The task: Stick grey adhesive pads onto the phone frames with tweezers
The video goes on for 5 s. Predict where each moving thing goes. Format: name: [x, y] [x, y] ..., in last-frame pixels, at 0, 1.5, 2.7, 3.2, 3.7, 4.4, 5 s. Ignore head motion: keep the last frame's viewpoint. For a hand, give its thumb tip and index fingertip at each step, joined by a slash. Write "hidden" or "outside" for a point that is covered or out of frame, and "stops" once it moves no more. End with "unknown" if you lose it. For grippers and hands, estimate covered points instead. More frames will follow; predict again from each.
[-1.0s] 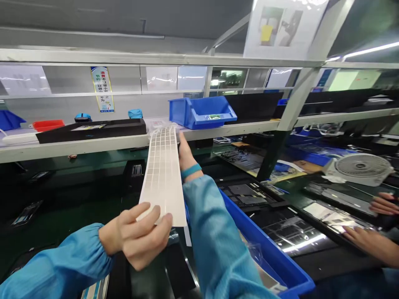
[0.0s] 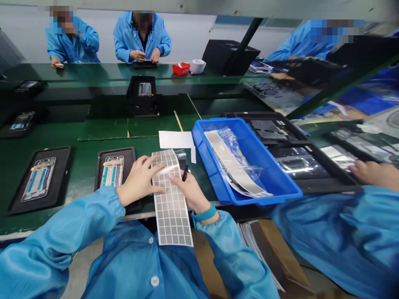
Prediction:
black tweezers: [185, 174] hidden [197, 172] [188, 168] [182, 162] stops
sheet of grey adhesive pads: [171, 199] [166, 183] [164, 196] [163, 196] [164, 191] stops
left hand: [164, 190]/[165, 165] [166, 173]/[167, 173] [160, 169]/[159, 173] [158, 175]/[159, 171] [162, 179]/[164, 167] stops
right hand: [169, 175]/[167, 170] [170, 173]/[172, 170] [187, 169]/[178, 171] [175, 168]/[174, 167] [171, 163]/[173, 162] stops

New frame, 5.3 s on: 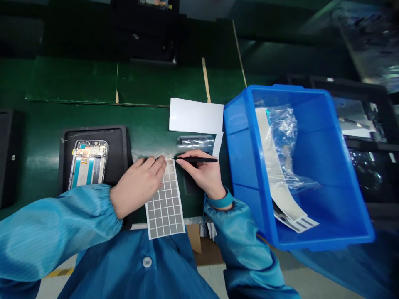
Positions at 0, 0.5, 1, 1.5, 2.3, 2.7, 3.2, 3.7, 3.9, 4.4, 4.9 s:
black tweezers: [196, 159] [212, 163] [191, 203] [157, 209] [99, 163] [99, 159] [101, 160] [103, 160] [103, 161] [104, 160] [115, 168]
sheet of grey adhesive pads: [164, 201] [164, 202] [160, 172] stops
small grey adhesive pad: [171, 162] [176, 165] [147, 202] [117, 211] [73, 172] [75, 168] [77, 168] [79, 168] [78, 168] [82, 166] [82, 167]
left hand: [162, 181]/[167, 163] [160, 183]/[167, 155] [148, 196]/[148, 200] [118, 203]/[120, 205] [82, 201]/[83, 186] [77, 184]/[75, 167] [77, 184]/[76, 168] [77, 184]/[75, 168] [79, 185]/[79, 167] [80, 185]/[83, 166] [82, 184]/[91, 165]
right hand: [179, 159]/[180, 157] [189, 162]/[193, 159] [161, 202]/[169, 197] [132, 207]/[139, 201] [75, 169]/[92, 164] [81, 164]/[91, 161] [83, 164]/[92, 162] [85, 164]/[92, 162] [86, 164]/[91, 163] [87, 164]/[92, 163] [97, 169]/[102, 167]

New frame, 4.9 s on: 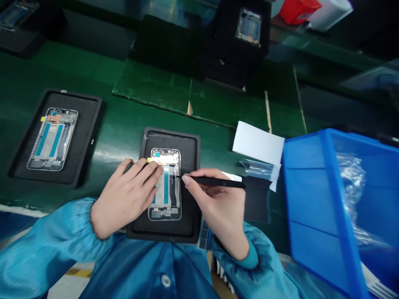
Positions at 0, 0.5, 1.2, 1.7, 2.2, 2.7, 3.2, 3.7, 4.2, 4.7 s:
black tweezers: [211, 181] [272, 228] [329, 241] [349, 237] [350, 241] [347, 240] [345, 225] [198, 160] [191, 157] [190, 159]
black adhesive sheet with clear film: [256, 193] [256, 193] [256, 193] [259, 196] [262, 208] [259, 206] [257, 198] stops
left hand: [156, 187]/[163, 168] [152, 194]/[159, 174] [238, 197]/[235, 182] [283, 185]/[282, 180] [300, 200]/[279, 195] [296, 199]/[276, 195] [253, 167]/[252, 151] [154, 169]/[158, 159] stops
right hand: [184, 177]/[190, 175] [236, 218]/[245, 211] [301, 224]/[304, 219] [319, 218]/[326, 213] [318, 219]/[330, 219] [317, 219]/[325, 219] [309, 207]/[302, 202] [175, 158]/[177, 160] [169, 157]/[170, 160] [168, 158]/[170, 160]

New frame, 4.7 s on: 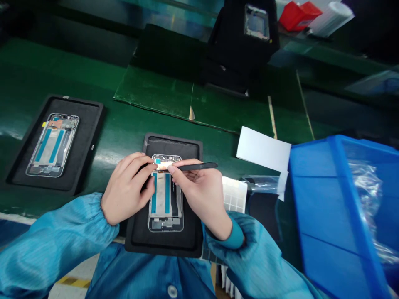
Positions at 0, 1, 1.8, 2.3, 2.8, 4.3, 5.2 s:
black tweezers: [192, 167] [237, 236] [238, 254] [264, 277] [286, 262] [285, 208] [322, 233]
sheet of grey adhesive pads: [233, 199] [233, 199] [233, 199] [233, 199] [233, 199] [226, 229] [233, 233]
black foam tray with phone frame: [166, 194] [162, 191] [108, 154] [89, 146] [68, 138] stops
small grey adhesive pad: hidden hidden hidden hidden hidden [242, 197] [255, 207]
left hand: [151, 177]/[158, 167] [139, 206]/[138, 188] [75, 170]/[70, 155] unknown
right hand: [169, 166]/[171, 167] [210, 225]/[208, 218] [213, 253]/[206, 238] [238, 272]/[229, 259] [263, 252]/[257, 240] [261, 200]/[261, 196] [283, 217]/[288, 214]

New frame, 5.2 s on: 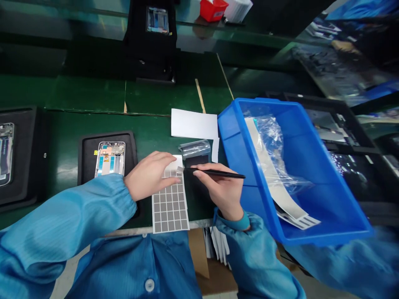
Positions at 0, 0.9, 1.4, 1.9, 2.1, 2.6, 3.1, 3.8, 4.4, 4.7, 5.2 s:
black tweezers: [215, 173] [145, 165] [120, 156] [126, 152] [122, 154] [119, 155] [121, 156] [121, 157] [123, 155] stops
sheet of grey adhesive pads: [170, 197] [166, 168] stops
small grey adhesive pad: [180, 170] [118, 173] [100, 165] [105, 163] [101, 165] stops
left hand: [178, 179]/[176, 162] [109, 200]/[109, 190] [111, 202]/[111, 196] [102, 184]/[102, 164] [97, 184]/[94, 165] [96, 182]/[92, 166] [95, 183]/[92, 167] [100, 184]/[103, 164] [99, 183]/[105, 168] [101, 186]/[103, 169] [100, 186]/[100, 170]
right hand: [193, 170]/[196, 167] [126, 168]/[129, 165] [103, 161]/[109, 161] [110, 156]/[116, 155] [105, 159]/[111, 157] [104, 161]/[108, 160] [106, 161]/[109, 161] [106, 161]/[110, 160] [106, 158]/[112, 157] stops

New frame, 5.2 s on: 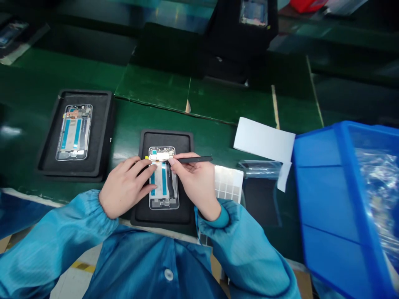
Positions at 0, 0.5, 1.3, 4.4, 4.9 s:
black tweezers: [189, 159] [218, 191] [258, 191] hidden hidden
black foam tray with phone frame: [163, 179] [163, 177] [70, 129] [68, 135] [68, 135]
black foam tray with phone frame: [251, 12] [251, 12] [251, 12] [191, 79] [181, 65]
left hand: [154, 183]/[156, 167] [137, 185]/[136, 173] [88, 130]/[92, 105] [172, 66]/[168, 70] [164, 62]/[160, 56]
right hand: [169, 158]/[172, 158] [193, 186]/[195, 185] [236, 193]/[222, 182] [256, 65]/[243, 99] unknown

